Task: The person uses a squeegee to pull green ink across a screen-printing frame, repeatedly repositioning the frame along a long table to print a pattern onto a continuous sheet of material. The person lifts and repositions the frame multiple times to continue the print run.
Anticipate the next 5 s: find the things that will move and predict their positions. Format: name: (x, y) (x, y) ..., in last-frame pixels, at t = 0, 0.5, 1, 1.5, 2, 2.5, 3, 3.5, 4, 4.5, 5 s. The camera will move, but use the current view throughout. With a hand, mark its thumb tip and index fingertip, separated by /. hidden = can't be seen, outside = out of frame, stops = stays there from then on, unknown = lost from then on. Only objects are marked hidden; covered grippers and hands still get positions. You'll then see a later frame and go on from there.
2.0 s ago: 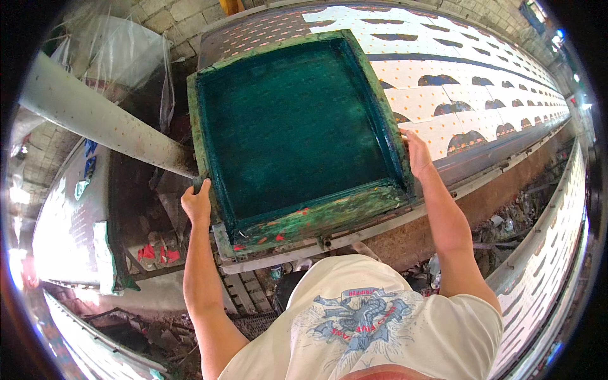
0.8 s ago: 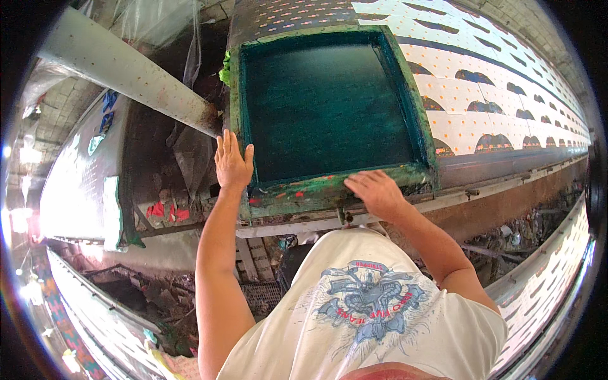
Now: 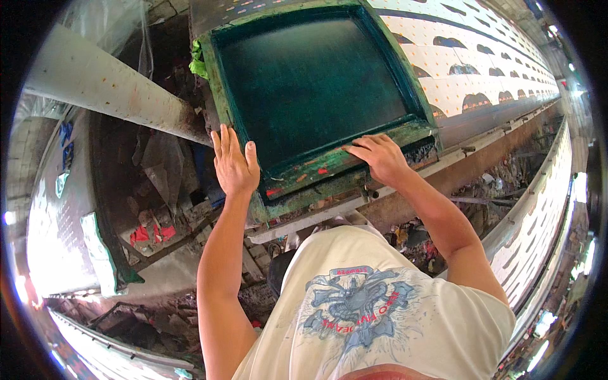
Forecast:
long paint-stained wooden squeegee: (342, 157) (305, 58) (292, 39) (291, 27) (304, 44) (343, 128) (345, 167) (366, 165) stops
left hand: (250, 142)/(228, 129) (253, 149)/(228, 135) (253, 149)/(227, 139) (255, 149)/(228, 138) (251, 147)/(228, 135) (233, 141)/(227, 132) (222, 139)/(204, 127) (208, 148)/(193, 138) (209, 148)/(191, 142) (205, 149)/(184, 146) (206, 154)/(183, 152)
right hand: (369, 156)/(349, 146) (320, 54)/(306, 47) (306, 35)/(291, 29) (304, 23)/(290, 16) (317, 41)/(301, 37) (356, 133)/(341, 125) (350, 182)/(343, 162) (429, 119)/(425, 112) (431, 123)/(430, 117) (468, 88)/(463, 82) (462, 71)/(458, 66)

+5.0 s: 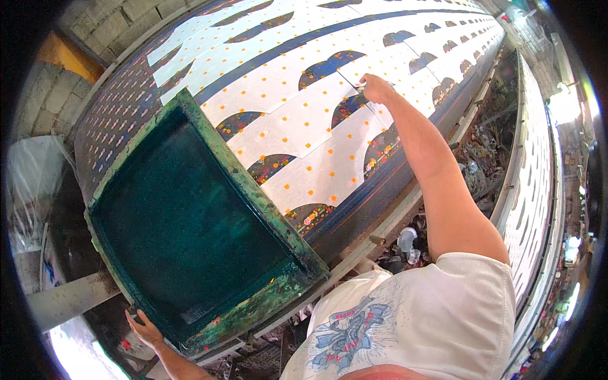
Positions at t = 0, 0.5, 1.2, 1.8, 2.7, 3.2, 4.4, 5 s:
green wooden screen-printing frame: (190, 217) (190, 217) (190, 224) (188, 223) (188, 229) (191, 228) (375, 82) (376, 84)
left hand: (137, 309)/(124, 309) (138, 310)/(127, 309) (141, 300)/(132, 303) (141, 300)/(135, 303) (141, 301)/(138, 301) (134, 302)/(137, 302) (321, 152)/(315, 152) (333, 149)/(325, 151)
right hand: (368, 92)/(362, 85) (369, 87)/(363, 79) (262, 203)/(270, 173) (274, 216)/(281, 184) (347, 213)/(315, 213) (345, 212)/(307, 203) (461, 82)/(447, 78) (459, 89)/(450, 79)

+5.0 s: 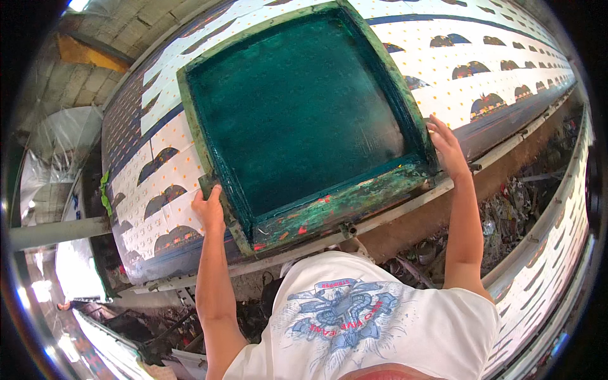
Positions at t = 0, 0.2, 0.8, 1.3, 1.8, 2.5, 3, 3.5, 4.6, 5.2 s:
long paint-stained wooden squeegee: (337, 204) (337, 204) (329, 189) (320, 198) (289, 109) (265, 52) (273, 54) (308, 133) (345, 194) (345, 194)
left hand: (217, 187)/(215, 186) (221, 184)/(218, 183) (225, 172)/(212, 172) (211, 175)/(213, 168) (215, 184)/(210, 177) (213, 194)/(209, 189) (213, 190)/(208, 187) (210, 178)/(215, 178) (214, 172)/(204, 177) (206, 180)/(197, 183)
right hand: (432, 136)/(428, 117) (373, 200)/(361, 184) (352, 187)/(336, 180) (354, 192)/(330, 183) (307, 108)/(289, 100) (276, 49)/(261, 46) (280, 52)/(268, 51) (320, 132)/(308, 128) (408, 153)/(406, 139) (425, 143)/(417, 144)

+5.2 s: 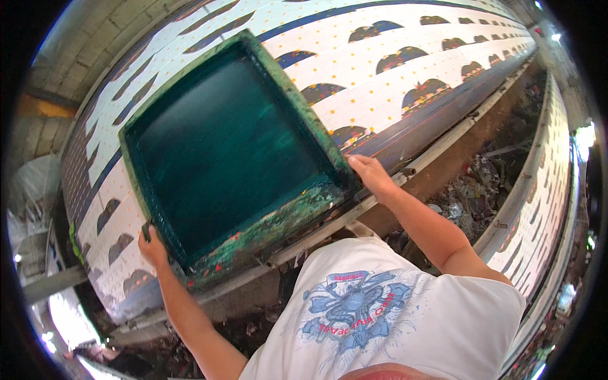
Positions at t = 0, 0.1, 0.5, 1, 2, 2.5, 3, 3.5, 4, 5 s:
green wooden screen-printing frame: (230, 152) (230, 152) (230, 152) (230, 152) (230, 152) (230, 152) (230, 152) (230, 152) (232, 154) (288, 95)
left hand: (150, 225)/(145, 227) (152, 224)/(150, 227) (154, 223)/(154, 227) (142, 225)/(139, 229) (165, 280)/(156, 283) (160, 283)/(152, 284) (143, 257)/(142, 258) (146, 225)/(148, 227) (142, 219)/(156, 228) (147, 174)/(175, 170)
right hand: (349, 158)/(344, 159) (350, 158)/(345, 159) (350, 158)/(347, 160) (412, 130)/(403, 122) (423, 90)/(419, 86) (419, 93)/(421, 90) (408, 139)/(422, 134) (360, 157)/(360, 159) (359, 157)/(355, 162) (425, 84)/(415, 96)

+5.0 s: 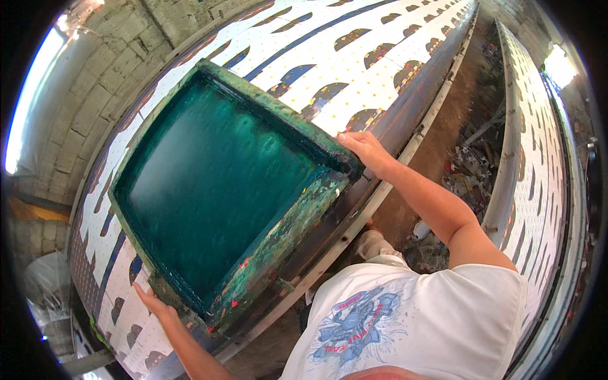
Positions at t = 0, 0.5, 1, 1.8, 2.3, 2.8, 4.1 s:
green wooden screen-printing frame: (220, 190) (302, 119) (319, 104) (328, 104) (331, 108) stops
long paint-stained wooden squeegee: (280, 243) (280, 243) (280, 243) (280, 243) (392, 136) (392, 132) (280, 65)
left hand: (133, 282)/(155, 273) (199, 205)/(224, 201) (246, 178)/(269, 177) (272, 155)/(281, 161) (278, 150)/(292, 161) (290, 135)/(278, 148) (289, 161)/(273, 163)
right hand: (337, 137)/(338, 147) (402, 86)/(399, 96) (415, 80)/(410, 88) (422, 79)/(419, 77) (416, 117)/(404, 114) (406, 118)/(394, 120) (292, 56)/(280, 56)

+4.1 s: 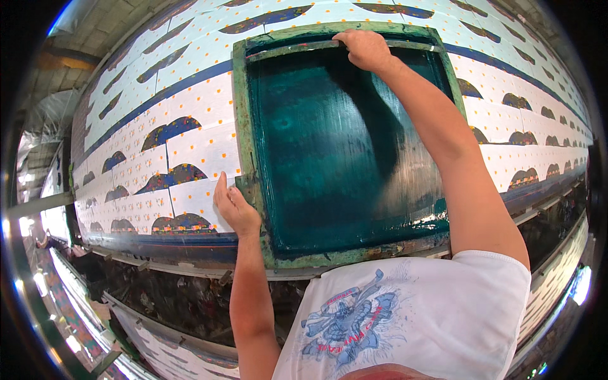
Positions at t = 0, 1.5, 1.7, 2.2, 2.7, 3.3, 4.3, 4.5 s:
long paint-stained wooden squeegee: (342, 44) (372, 178) (366, 206) (368, 226) (373, 234) stops
left hand: (230, 188)/(223, 174) (230, 165)/(229, 156) (233, 161)/(231, 153) (235, 162)/(215, 160) (228, 168)/(218, 175) (224, 170)/(215, 174) (221, 169)/(222, 180) (220, 168)/(223, 176)
right hand: (352, 48)/(338, 39) (380, 186)/(367, 175) (383, 217)/(369, 207) (369, 256)/(370, 233) (471, 199)/(460, 204) (502, 165)/(499, 155) (463, 211)/(456, 203) (462, 210)/(455, 204)

